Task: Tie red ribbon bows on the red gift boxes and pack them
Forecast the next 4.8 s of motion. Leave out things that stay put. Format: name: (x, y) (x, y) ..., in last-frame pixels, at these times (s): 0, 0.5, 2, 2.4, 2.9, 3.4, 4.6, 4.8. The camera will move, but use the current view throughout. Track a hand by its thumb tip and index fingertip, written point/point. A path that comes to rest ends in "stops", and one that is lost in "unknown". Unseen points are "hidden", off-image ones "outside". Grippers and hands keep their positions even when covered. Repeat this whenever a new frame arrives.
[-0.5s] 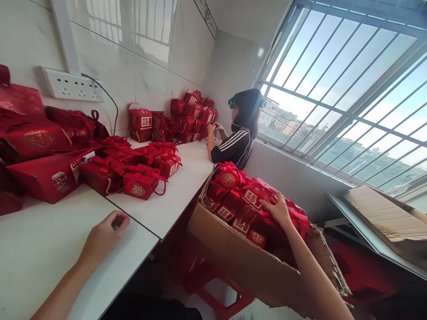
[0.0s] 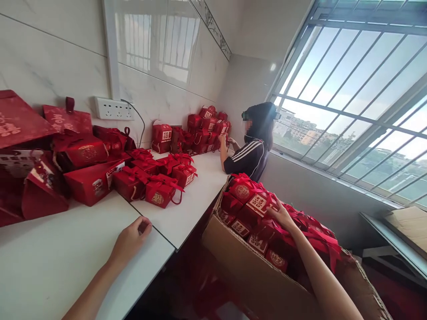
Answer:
red gift box with ribbon bow and gold characters: hidden hidden hidden (94, 306) (84, 310) (94, 305) (100, 303) (95, 307)
left hand: (151, 225)/(149, 228) (139, 240)/(142, 238) outside outside outside (61, 312)/(63, 317) (57, 311)/(68, 312) (62, 311)/(68, 310)
right hand: (267, 204)/(267, 196) (171, 236)/(169, 235) (135, 249)/(128, 242) (102, 298)/(115, 291) outside outside (113, 299)/(89, 308) (119, 253)/(113, 270)

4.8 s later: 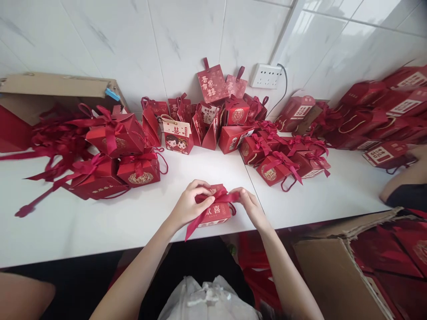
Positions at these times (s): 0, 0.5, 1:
left hand: (213, 196)/(214, 198) (214, 196)/(214, 198) (203, 190)/(199, 191)
right hand: (241, 190)/(232, 196) (240, 217)/(241, 231) (226, 188)/(227, 196)

